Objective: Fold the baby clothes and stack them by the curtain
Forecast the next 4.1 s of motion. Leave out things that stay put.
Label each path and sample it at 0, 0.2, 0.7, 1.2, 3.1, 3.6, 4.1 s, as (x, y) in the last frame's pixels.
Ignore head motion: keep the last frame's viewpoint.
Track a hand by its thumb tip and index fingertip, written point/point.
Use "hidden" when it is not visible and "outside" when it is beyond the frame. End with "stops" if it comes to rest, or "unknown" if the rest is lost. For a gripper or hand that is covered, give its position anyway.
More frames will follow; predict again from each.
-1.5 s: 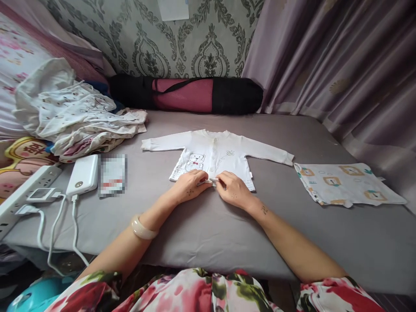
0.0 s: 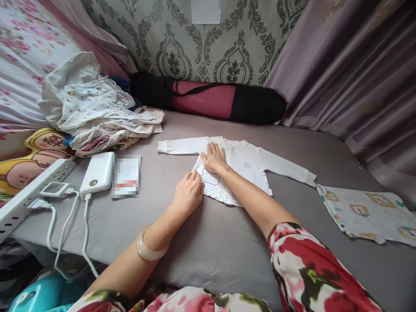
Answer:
left hand: (202, 183)/(202, 181) (193, 182)/(199, 184) (190, 180)/(194, 179) (219, 177)/(224, 171) (251, 182)/(246, 169) (253, 170)/(247, 169) (261, 165)/(259, 153)
right hand: (203, 152)/(209, 144) (206, 144)/(212, 139) (193, 186)/(199, 172) (248, 168)/(246, 162) (300, 165)/(304, 163) (304, 175)/(304, 171) (309, 160)/(310, 162)

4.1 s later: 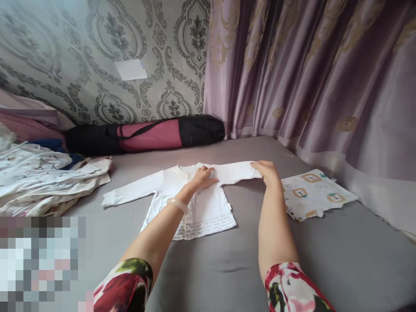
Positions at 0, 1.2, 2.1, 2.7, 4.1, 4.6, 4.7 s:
left hand: (217, 181)/(214, 170) (183, 169)/(186, 172) (180, 177)/(182, 169) (176, 181)/(181, 174) unknown
right hand: (251, 164)/(252, 166) (203, 158)/(201, 163) (207, 173)/(206, 166) (204, 176)/(209, 168) (194, 173)/(191, 168) (155, 184)/(157, 183) (153, 186)/(156, 179)

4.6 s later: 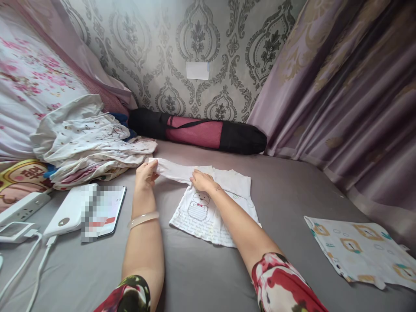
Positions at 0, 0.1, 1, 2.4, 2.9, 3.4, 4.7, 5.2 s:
left hand: (159, 161)/(156, 162) (159, 158)/(156, 158) (205, 156)/(202, 161) (200, 182)/(206, 172) (217, 184)/(218, 173) (214, 179)/(211, 172) (217, 175)/(214, 170) (216, 175)/(211, 167)
right hand: (191, 178)/(191, 177) (189, 179)/(191, 173) (232, 174)/(225, 177) (239, 182)/(238, 179) (215, 177)/(215, 171) (221, 182)/(222, 175) (229, 177)/(233, 173) (230, 177)/(234, 172)

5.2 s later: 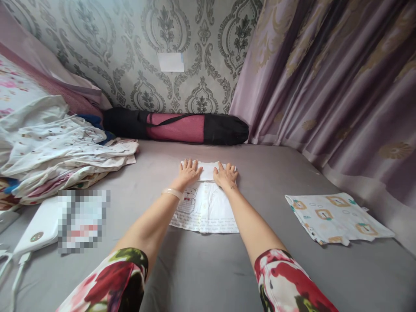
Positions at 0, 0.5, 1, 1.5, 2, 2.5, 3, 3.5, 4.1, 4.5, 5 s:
left hand: (202, 168)/(196, 161) (192, 184)/(188, 173) (192, 182)/(191, 171) (187, 172)/(189, 168) (168, 165)/(175, 166) (168, 164)/(175, 164) (190, 169)/(193, 168) (194, 173)/(195, 169) (197, 178)/(196, 173) (191, 182)/(192, 173) (179, 198)/(174, 187)
right hand: (216, 168)/(220, 164) (209, 169)/(214, 162) (203, 173)/(208, 166) (194, 173)/(198, 166) (187, 170)/(193, 163) (174, 175)/(176, 166) (190, 176)/(191, 166) (203, 171)/(204, 165) (219, 171)/(223, 166) (230, 174)/(233, 169) (240, 211)/(239, 197)

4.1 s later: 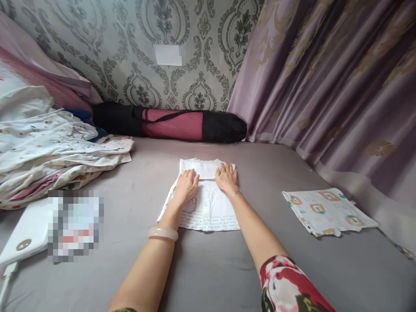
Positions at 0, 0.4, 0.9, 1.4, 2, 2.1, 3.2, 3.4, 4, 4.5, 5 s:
white long-sleeved baby shirt: (205, 194) (205, 194) (206, 195) (207, 197) (209, 181) (209, 180) (210, 174) stops
left hand: (197, 177)/(195, 171) (191, 180)/(191, 171) (180, 197)/(174, 185) (165, 230)/(175, 210) (176, 181)/(180, 178) (177, 177)/(182, 175) (179, 169)/(181, 167) (178, 168)/(179, 167) (197, 167)/(203, 161) (198, 168)/(203, 159) (199, 168)/(205, 166)
right hand: (218, 169)/(222, 163) (230, 172)/(232, 167) (242, 208)/(239, 194) (252, 229)/(240, 217) (244, 182)/(240, 180) (243, 179)/(239, 177) (239, 170)/(237, 168) (238, 172)/(239, 168) (216, 168)/(214, 165) (217, 166)/(213, 166) (214, 168)/(214, 167)

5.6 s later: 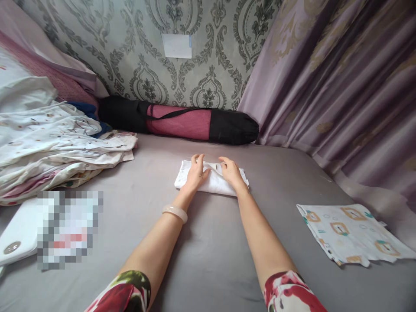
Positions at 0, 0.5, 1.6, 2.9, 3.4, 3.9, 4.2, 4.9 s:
left hand: (208, 170)/(207, 157) (210, 172)/(212, 170) (183, 162)/(182, 162) (211, 174)/(209, 166) (202, 170)/(195, 163) (193, 170)/(188, 162) (196, 168)/(191, 160) (203, 171)/(200, 163)
right hand: (223, 165)/(217, 159) (236, 173)/(233, 171) (247, 171)/(247, 171) (217, 175)/(215, 167) (225, 174)/(230, 167) unknown

